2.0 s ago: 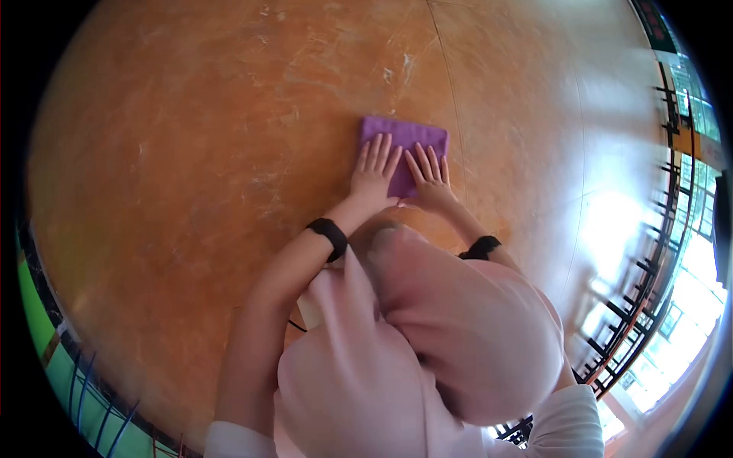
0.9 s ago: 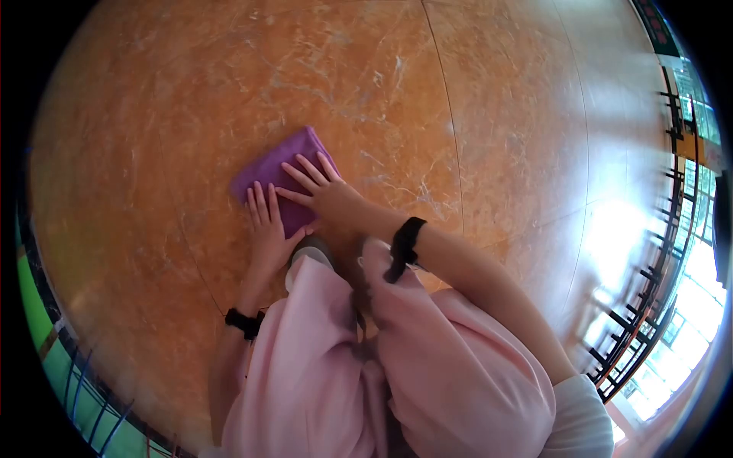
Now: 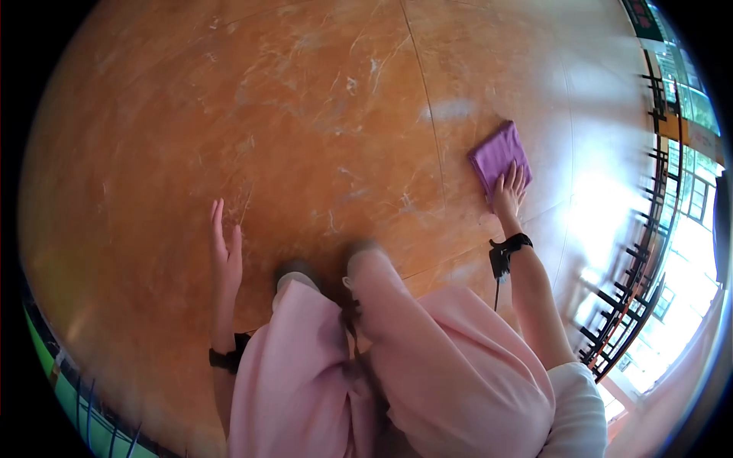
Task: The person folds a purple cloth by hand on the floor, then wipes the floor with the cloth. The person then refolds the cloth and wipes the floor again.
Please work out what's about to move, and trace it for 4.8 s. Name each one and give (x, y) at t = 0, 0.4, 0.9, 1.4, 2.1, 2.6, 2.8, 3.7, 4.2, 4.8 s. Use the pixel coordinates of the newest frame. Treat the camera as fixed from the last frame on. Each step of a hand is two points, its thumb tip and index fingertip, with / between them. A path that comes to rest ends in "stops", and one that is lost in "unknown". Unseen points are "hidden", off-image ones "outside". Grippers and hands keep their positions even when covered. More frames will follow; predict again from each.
purple cloth: (500, 161) (485, 130) (252, 165) (300, 94) (461, 106) (193, 137) (202, 236) (332, 155) (329, 151) (311, 60)
left hand: (234, 221)/(220, 196) (265, 221)/(262, 195) (257, 237)/(254, 210) (247, 248)/(240, 225) (259, 241)/(255, 225) (208, 266)/(205, 250) (185, 276)/(178, 261) (291, 188)/(292, 166) (326, 154)/(308, 121) (306, 57)/(297, 27)
right hand: (497, 168)/(512, 155) (478, 121)/(498, 112) (243, 194)/(222, 164) (302, 103)/(295, 72) (445, 95)/(463, 82) (188, 159)/(169, 141) (217, 273)/(193, 269) (324, 171)/(313, 141) (331, 143)/(325, 108) (312, 50)/(311, 20)

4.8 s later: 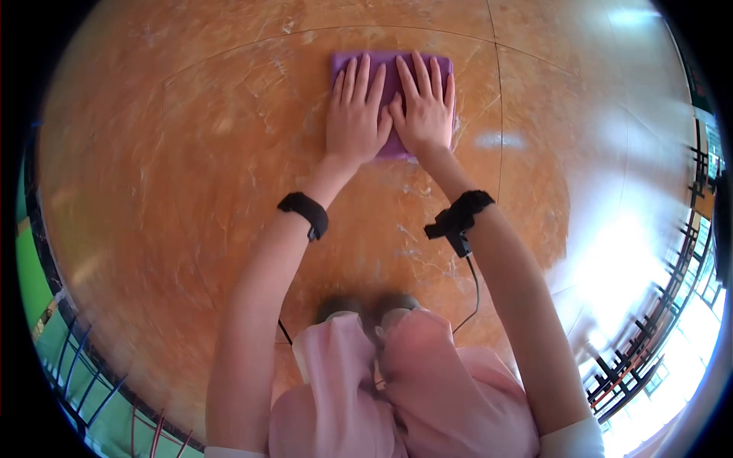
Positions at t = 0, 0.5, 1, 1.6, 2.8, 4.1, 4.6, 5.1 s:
purple cloth: (392, 105) (396, 42) (392, 87) (377, 194) (358, 158) (339, 121) (316, 82) (287, 90)
left hand: (386, 101)/(382, 61) (394, 23)/outside (385, 85)/(385, 46) (367, 199)/(361, 160) (352, 161)/(342, 115) (336, 167)/(321, 85) (313, 127)/(294, 58) (305, 136)/(265, 81)
right hand: (394, 93)/(400, 56) (404, 19)/outside (394, 77)/(402, 43) (374, 187)/(379, 149) (353, 156)/(362, 115) (361, 179)/(341, 108) unknown

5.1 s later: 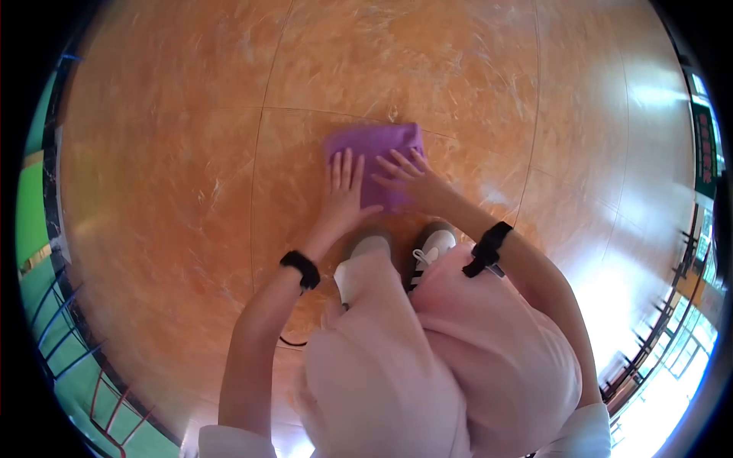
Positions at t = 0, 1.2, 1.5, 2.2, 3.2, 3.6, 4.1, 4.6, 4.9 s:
purple cloth: (374, 167) (545, 231) (524, 140) (525, 115) (578, 168) (518, 87) (584, 257) (584, 255) (569, 124)
left hand: (377, 207)/(359, 154) (357, 174)/(359, 152) (346, 153)/(353, 135) (394, 116)/(408, 112) (380, 112)/(389, 112) (392, 104)/(406, 104) (383, 121)/(395, 119) (371, 120)/(381, 119) (395, 125)/(404, 123)
right hand: (393, 209)/(373, 173) (539, 225)/(557, 227) (509, 138)/(530, 126) (525, 138)/(537, 117) (569, 156)/(582, 154) (508, 94)/(513, 74) (587, 245)/(588, 255) (583, 236)/(590, 240) (549, 119)/(561, 107)

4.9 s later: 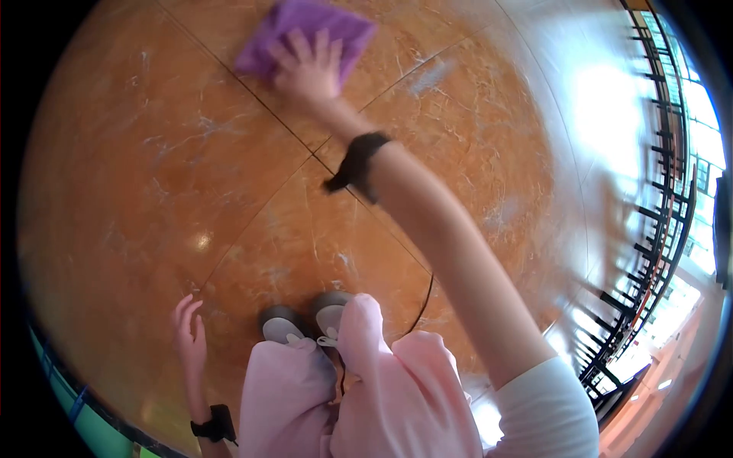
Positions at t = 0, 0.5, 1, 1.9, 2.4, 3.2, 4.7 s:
purple cloth: (306, 44) (189, 240) (464, 178) (475, 175) (183, 147) (419, 111) (304, 38)
left hand: (197, 316)/(199, 302) (209, 334)/(208, 321) (219, 302)/(218, 290) (191, 335)/(195, 326) (156, 323)/(154, 313) (141, 249)/(125, 222) (151, 259)/(122, 256)
right hand: (280, 76)/(274, 48) (215, 249)/(190, 243) (443, 186)/(465, 167) (456, 162)/(477, 151) (184, 175)/(160, 157) (389, 117)/(401, 93) (290, 59)/(286, 31)

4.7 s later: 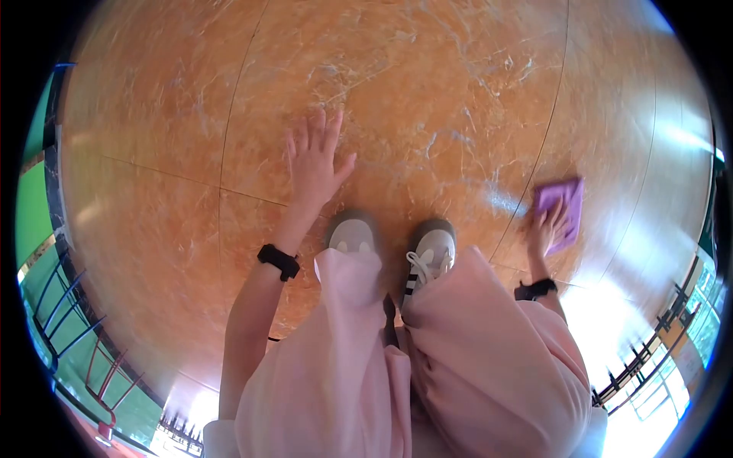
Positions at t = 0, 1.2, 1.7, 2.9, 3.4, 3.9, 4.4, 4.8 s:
purple cloth: (558, 214) (400, 51) (521, 115) (569, 166) (322, 104) (314, 117) (341, 147) (351, 153)
left hand: (349, 151)/(338, 109) (348, 154)/(338, 116) (351, 155)/(338, 115) (354, 157)/(339, 115) (328, 142)/(316, 101) (322, 130)/(316, 96) (352, 169)/(348, 133) (349, 174)/(352, 144)
right hand: (541, 206)/(559, 195) (375, 72)/(361, 45) (507, 136)/(508, 110) (558, 144)/(575, 144) (320, 137)/(299, 115) (331, 143)/(320, 109) (363, 176)/(353, 143) (364, 180)/(359, 147)

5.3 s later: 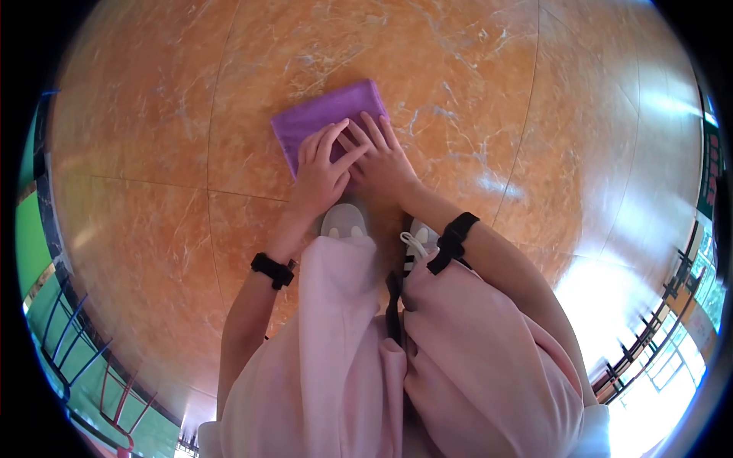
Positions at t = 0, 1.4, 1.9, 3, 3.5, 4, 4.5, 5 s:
purple cloth: (332, 133) (302, 75) (303, 80) (330, 132) (332, 107) (329, 41) (364, 120) (364, 114)
left hand: (341, 161)/(361, 136) (299, 89)/(294, 54) (302, 97)/(293, 65) (342, 148)/(319, 117) (338, 112)/(322, 77) (337, 44)/(323, 14) (373, 128)/(357, 91) (358, 110)/(362, 89)
right hand: (349, 165)/(340, 132) (312, 102)/(305, 70) (314, 106)/(307, 75) (348, 151)/(341, 129) (344, 93)/(340, 78) (353, 24)/(342, 16) (383, 119)/(377, 97) (377, 110)/(374, 86)

